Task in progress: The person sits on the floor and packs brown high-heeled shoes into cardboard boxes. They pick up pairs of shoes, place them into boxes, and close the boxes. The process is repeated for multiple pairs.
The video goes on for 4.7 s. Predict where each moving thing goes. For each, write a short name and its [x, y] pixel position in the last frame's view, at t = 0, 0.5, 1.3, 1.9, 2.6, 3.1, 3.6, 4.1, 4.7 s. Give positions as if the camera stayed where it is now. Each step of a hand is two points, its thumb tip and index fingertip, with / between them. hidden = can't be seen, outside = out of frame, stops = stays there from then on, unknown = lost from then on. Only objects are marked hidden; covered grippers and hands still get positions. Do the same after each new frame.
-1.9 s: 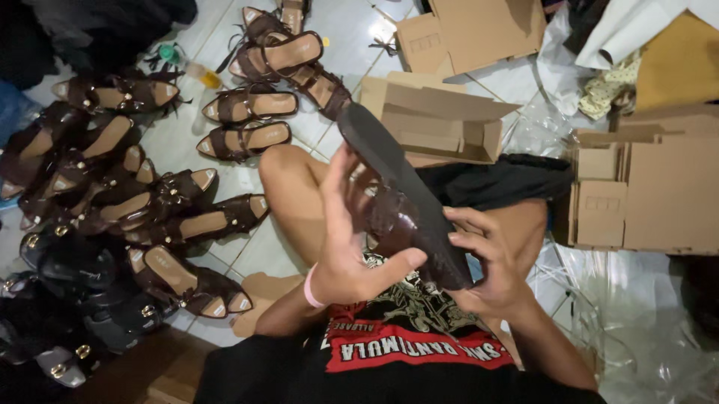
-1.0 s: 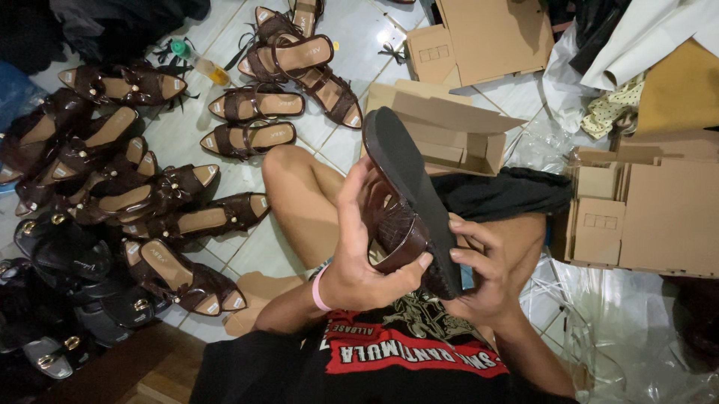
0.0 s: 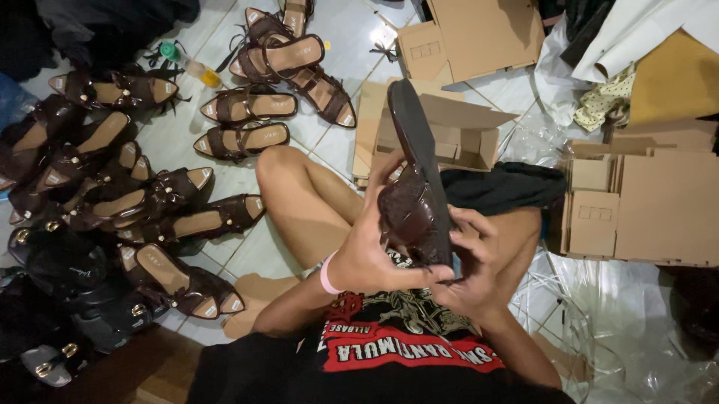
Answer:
brown pointed sandal with black sole: [418, 185] [417, 200] [483, 199] [475, 195] [432, 170] [414, 177] [406, 191] [396, 181] [399, 195]
small teal lighter: hidden hidden hidden hidden [521, 247] [481, 234] [481, 237] [489, 232] [478, 226]
left hand: [445, 277]/[423, 181] [438, 281]/[420, 194] [490, 265]/[496, 218] [484, 267]/[487, 214] [462, 221]/[447, 175] [446, 214]/[440, 180] [436, 217]/[436, 179] [440, 214]/[433, 178] [436, 218]/[439, 182]
right hand: [421, 267]/[452, 235] [432, 301]/[455, 246] [538, 225]/[543, 216] [545, 228]/[553, 223] [518, 241]/[511, 252] [490, 219]/[459, 234] [497, 222]/[464, 233] [473, 224]/[469, 227] [483, 226]/[467, 222]

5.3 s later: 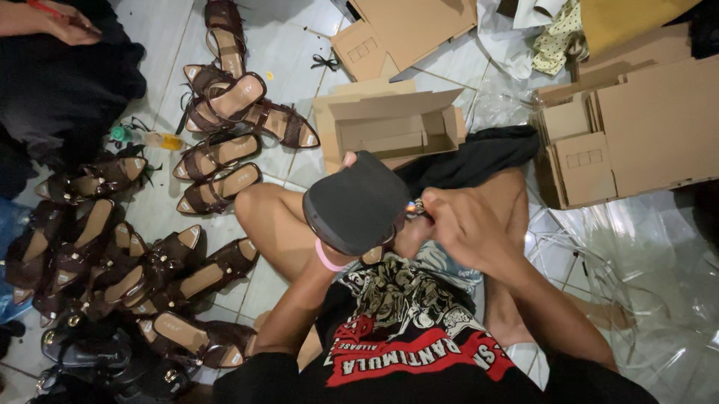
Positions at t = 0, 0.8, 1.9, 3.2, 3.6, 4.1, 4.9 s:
brown pointed sandal with black sole: [357, 205] [384, 180] [423, 190] [398, 338] [391, 344] [398, 341] [411, 301]
small teal lighter: [419, 208] hidden [622, 68] stops
left hand: [395, 213]/[382, 179] [404, 230]/[387, 168] [421, 236]/[418, 197] [418, 369]/[414, 382] [412, 379]/[410, 402] [411, 369]/[428, 371] [376, 295]/[381, 284]
right hand: [435, 200]/[439, 219] [611, 142]/[618, 154] [469, 222]/[436, 176] [461, 390]/[389, 321] [469, 395]/[388, 347] [448, 381]/[379, 325] [451, 303]/[411, 255]

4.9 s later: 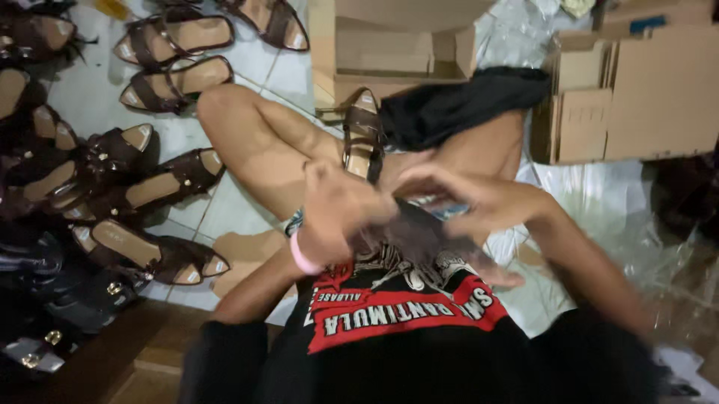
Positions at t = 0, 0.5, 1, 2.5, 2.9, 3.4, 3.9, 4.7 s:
brown pointed sandal with black sole: [407, 228] [384, 98] [455, 95] [515, 68] [530, 70] [587, 88] [569, 109] [443, 92]
brown pointed sandal with tan insole: [362, 135] [361, 138] [361, 140] [373, 79] [380, 81] [397, 51] stops
left hand: [371, 217]/[380, 206] [382, 145]/[363, 107] [351, 155]/[350, 135] [374, 113]/[359, 76] [388, 136]/[369, 86] [412, 67]/[390, 43] [372, 101]/[376, 71] [386, 117]/[406, 71]
right hand: [449, 233]/[411, 181] [399, 152]/[402, 121] [487, 127]/[486, 106] [500, 116]/[468, 117] [503, 139]/[482, 121] [540, 152]/[537, 125] [533, 149]/[524, 127] [461, 103]/[458, 86]

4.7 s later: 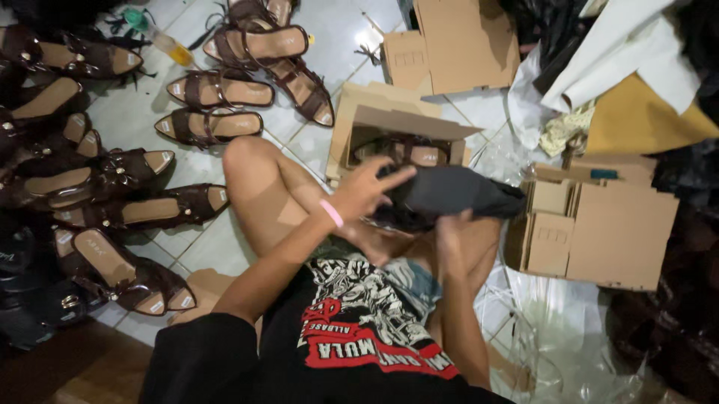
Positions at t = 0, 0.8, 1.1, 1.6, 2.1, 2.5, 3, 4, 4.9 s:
brown pointed sandal with black sole: [438, 194] [407, 149] [384, 149] [384, 149] [384, 149] [384, 149] hidden hidden hidden
assembled cardboard shoe box: [404, 137] [404, 137] [394, 138] [392, 139] [392, 144] [375, 135] [386, 145] stops
left hand: [387, 201]/[412, 171] [375, 154]/[381, 137] [353, 142]/[355, 115] [339, 155]/[343, 128] [353, 164]/[346, 126] [356, 160]/[344, 127] [342, 155]/[333, 109] [360, 164]/[371, 146] [345, 223]/[351, 216]
right hand: [451, 206]/[451, 192] [435, 149]/[443, 135] [437, 155]/[445, 136] [425, 179]/[430, 140] [414, 167]/[432, 134] [378, 124]/[404, 79] [382, 170]/[365, 142] [403, 172]/[387, 159] [398, 350]/[397, 364]

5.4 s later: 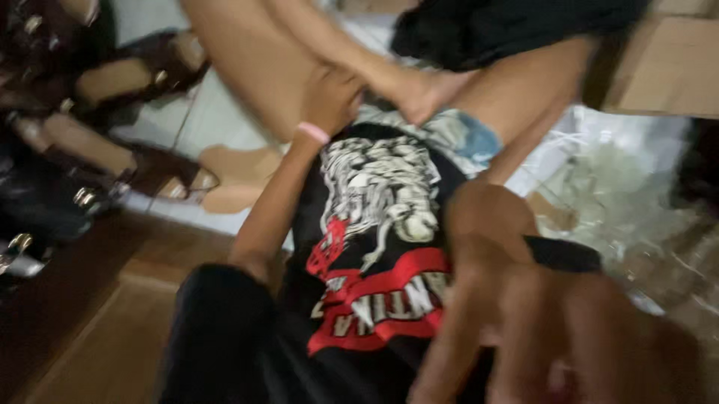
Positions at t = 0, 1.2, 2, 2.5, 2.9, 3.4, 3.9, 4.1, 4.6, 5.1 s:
assembled cardboard shoe box: hidden [692, 139] [600, 222] [633, 185] [612, 197] outside stops
black cloth: [506, 25] [506, 25] [506, 25] [506, 25] [506, 25] [513, 5] outside outside outside outside
left hand: [360, 93]/[363, 86] [354, 11]/[356, 4] [388, 35]/[391, 30] outside outside outside [368, 2]/outside [382, 19]/[398, 2] outside outside
right hand: outside/[539, 392] [570, 167]/[625, 144] [548, 221]/[585, 199] [551, 183]/[586, 153] [542, 202]/[572, 161] [514, 31]/outside outside outside outside outside

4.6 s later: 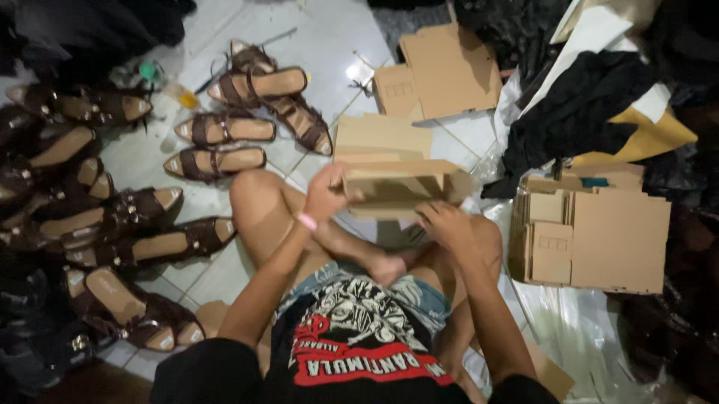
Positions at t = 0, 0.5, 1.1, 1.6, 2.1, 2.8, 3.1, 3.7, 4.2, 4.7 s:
foldable cardboard box blank: [399, 189] [401, 189] [397, 183] [399, 186] [399, 171] [402, 218] stops
nested pair of brown sandals: hidden hidden hidden hidden outside outside outside [364, 38] [360, 28] [360, 28]
left hand: [362, 189]/[350, 165] [368, 190]/[375, 172] [365, 186]/[368, 155] [377, 178]/[370, 163] [359, 126]/[353, 127] [297, 150]/[274, 144] [289, 171]/[265, 163] [295, 175]/[271, 165] [293, 175]/[269, 165] [288, 171]/[264, 161]
right hand: [414, 217]/[417, 206] [416, 181]/[422, 179] [416, 197]/[420, 183] [420, 182]/[442, 158] [425, 211]/[430, 189] [443, 44]/outside [402, 5]/outside [362, 67]/[344, 32] outside outside

